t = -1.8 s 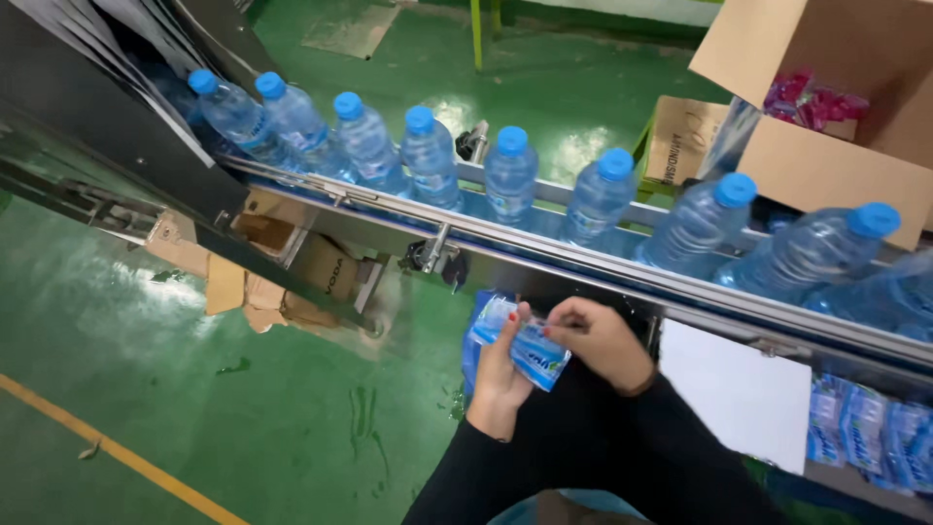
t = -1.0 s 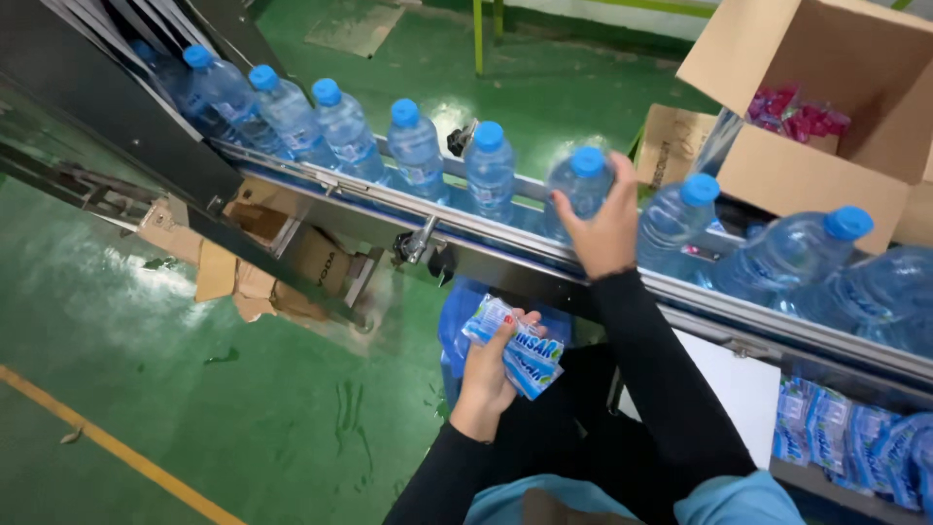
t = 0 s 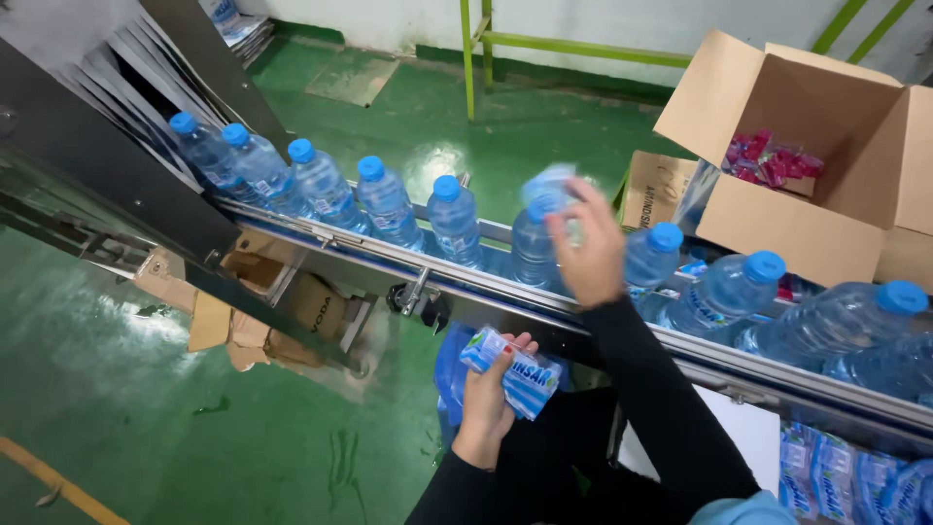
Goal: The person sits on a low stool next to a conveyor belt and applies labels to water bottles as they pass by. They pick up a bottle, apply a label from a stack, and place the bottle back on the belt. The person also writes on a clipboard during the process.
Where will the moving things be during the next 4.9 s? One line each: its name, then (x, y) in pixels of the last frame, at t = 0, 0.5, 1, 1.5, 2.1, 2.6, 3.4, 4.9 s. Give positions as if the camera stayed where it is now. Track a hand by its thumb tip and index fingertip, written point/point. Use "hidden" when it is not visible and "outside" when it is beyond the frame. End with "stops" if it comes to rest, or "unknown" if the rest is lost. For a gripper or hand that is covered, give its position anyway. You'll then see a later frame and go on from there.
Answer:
stack of blue labels: (512, 370) (483, 378) (444, 372) (429, 372) (467, 368) (467, 361) (476, 362) (602, 389)
blue sleeve label: (548, 191) (466, 197) (387, 154) (336, 192) (281, 195) (281, 195) (281, 195) hidden
blue sleeve label: hidden hidden hidden hidden (456, 321) (482, 235) (387, 192) (387, 192)
blue sleeve label: hidden hidden hidden hidden hidden hidden (449, 180) (465, 190)
left hand: (510, 357)/(512, 346) (482, 362)/(485, 350) (441, 356)/(444, 346) (424, 356)/(426, 345) (455, 348)/(469, 338) (475, 345)/(476, 338) (475, 347)/(477, 329) (613, 373)/(607, 363)
right hand: (555, 229)/(567, 235) (487, 205)/(492, 180) (419, 145)/(437, 147) (372, 216)/(401, 156) (507, 339)/(505, 344) (490, 260)/(547, 209) (509, 219)/(535, 221) (656, 323)/(742, 295)

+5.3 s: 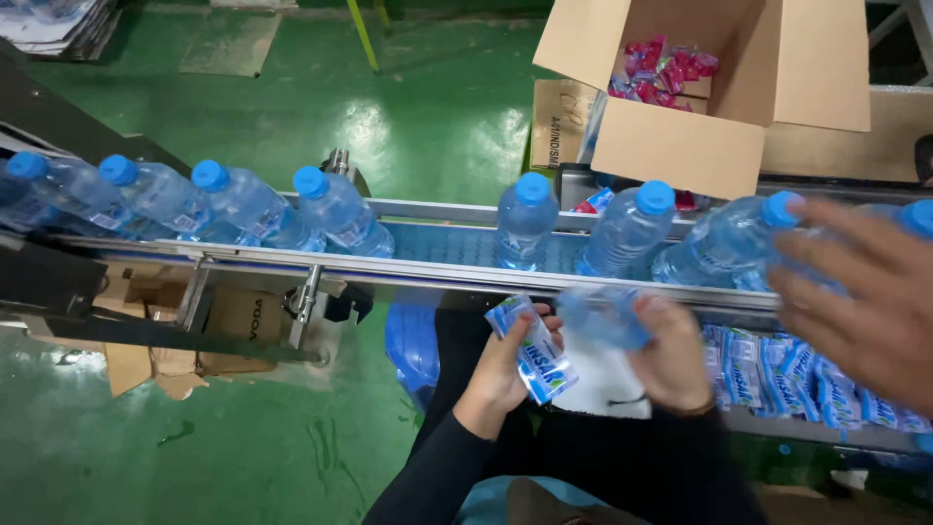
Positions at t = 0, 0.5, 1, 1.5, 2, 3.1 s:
stack of blue labels: (532, 349) (504, 354) (515, 184) (300, 416) (710, 476) (493, 387)
blue sleeve label: (601, 316) (652, 263) (627, 331) (610, 381) hidden (519, 506)
water bottle with blue cap: (627, 233) (627, 233) (507, 217) (412, 335) outside hidden
left hand: (540, 324)/(545, 315) (513, 343)/(516, 323) (549, 219)/(495, 177) (404, 367)/(360, 347) (762, 514)/(742, 492) (526, 400)/(513, 391)
right hand: (635, 308)/(636, 309) (621, 301)/(636, 301) outside (638, 396)/(639, 404) (748, 459)/(739, 479) (547, 517)/(548, 518)

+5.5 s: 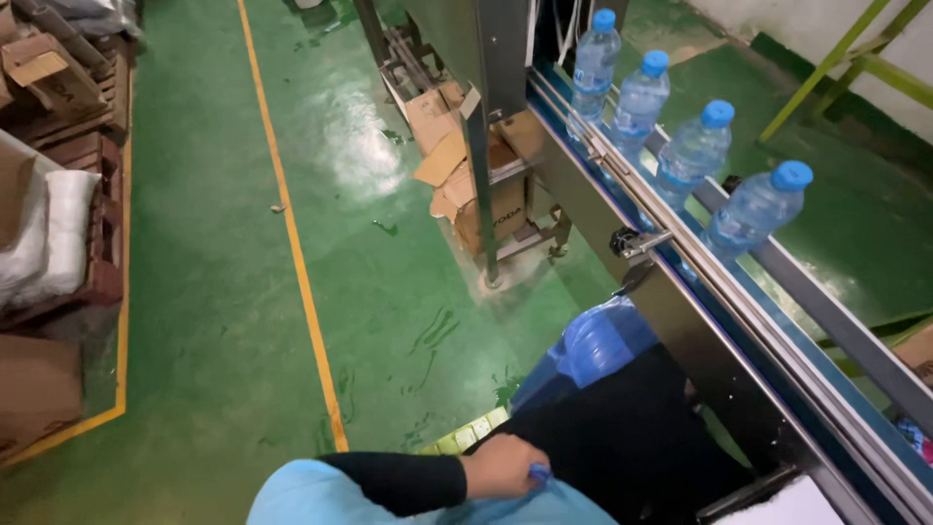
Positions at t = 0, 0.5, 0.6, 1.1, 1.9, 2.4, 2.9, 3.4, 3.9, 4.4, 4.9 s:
stack of blue labels: (538, 474) (565, 430) (565, 440) (636, 488) (619, 471) (625, 482) (597, 474) (558, 435) (547, 428) (542, 427) (549, 416)
left hand: (539, 486)/(542, 487) (556, 438)/(554, 432) (560, 460)/(557, 442) (661, 497)/(688, 501) (637, 480)/(656, 478) (633, 495)/(661, 496) (601, 483)/(630, 484) (560, 443)/(587, 435) (549, 434)/(574, 423) (544, 436)/(569, 421) (551, 423)/(579, 412)

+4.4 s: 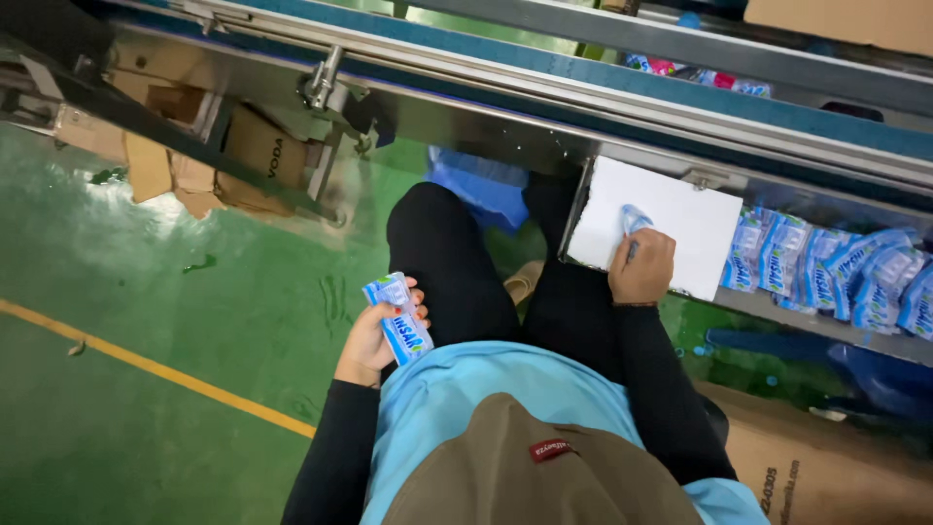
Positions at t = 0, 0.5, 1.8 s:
stack of blue labels: (398, 316) (397, 303) (378, 328)
left hand: (404, 322)/(416, 291) (402, 307)/(418, 276) (384, 330)/(393, 299)

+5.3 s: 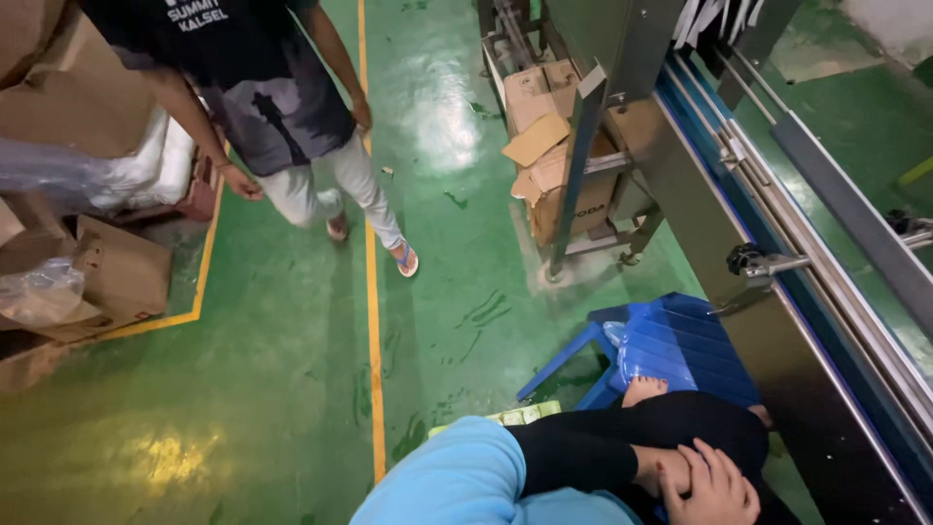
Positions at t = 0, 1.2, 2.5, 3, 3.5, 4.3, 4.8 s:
stack of blue labels: hidden (694, 522) (700, 486) (737, 496) (686, 476) (721, 504) (714, 499)
left hand: (668, 486)/(681, 471) outside (689, 459)/(698, 463) unknown
right hand: (671, 470)/(688, 454) (705, 516)/(716, 484) outside/(765, 518) (704, 517)/(741, 505) (720, 516)/outside outside outside

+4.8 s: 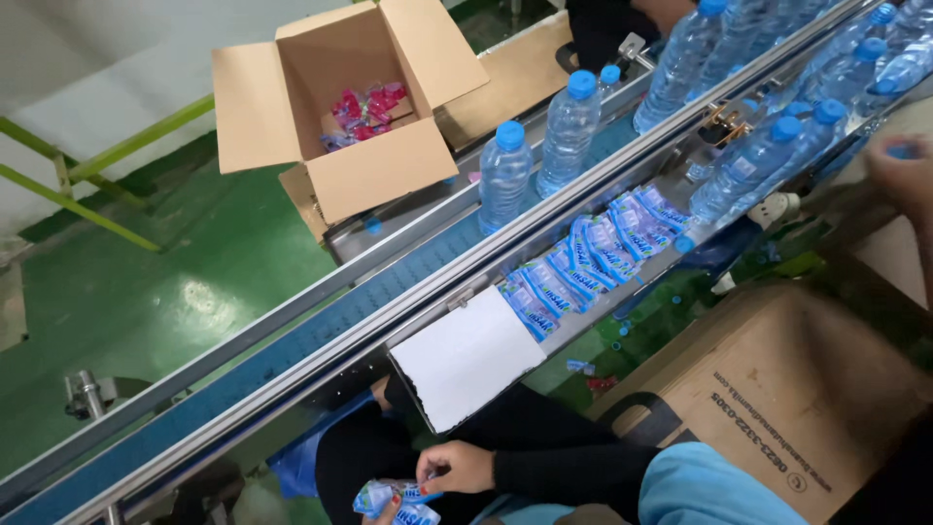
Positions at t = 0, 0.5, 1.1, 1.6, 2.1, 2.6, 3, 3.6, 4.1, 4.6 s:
stack of blue labels: (394, 505) (394, 512) (397, 521) (399, 512) (358, 453) (366, 439) (354, 440) (385, 412) (363, 422) (377, 416)
blue sleeve label: hidden (419, 496) (426, 418) (190, 338) outside stops
blue sleeve label: hidden hidden hidden hidden hidden (343, 241) (295, 335) stops
blue sleeve label: hidden hidden hidden hidden hidden hidden hidden (414, 224) (327, 312) (327, 312)
right hand: (420, 498)/(420, 491) (416, 504)/(414, 492) (451, 400)/(450, 404) (339, 277)/(354, 264) (356, 435)/(363, 385) (351, 264)/(372, 274) (309, 358)/(325, 283) (422, 244)/(427, 255) (370, 379)/(380, 341) (383, 240)/(399, 249)

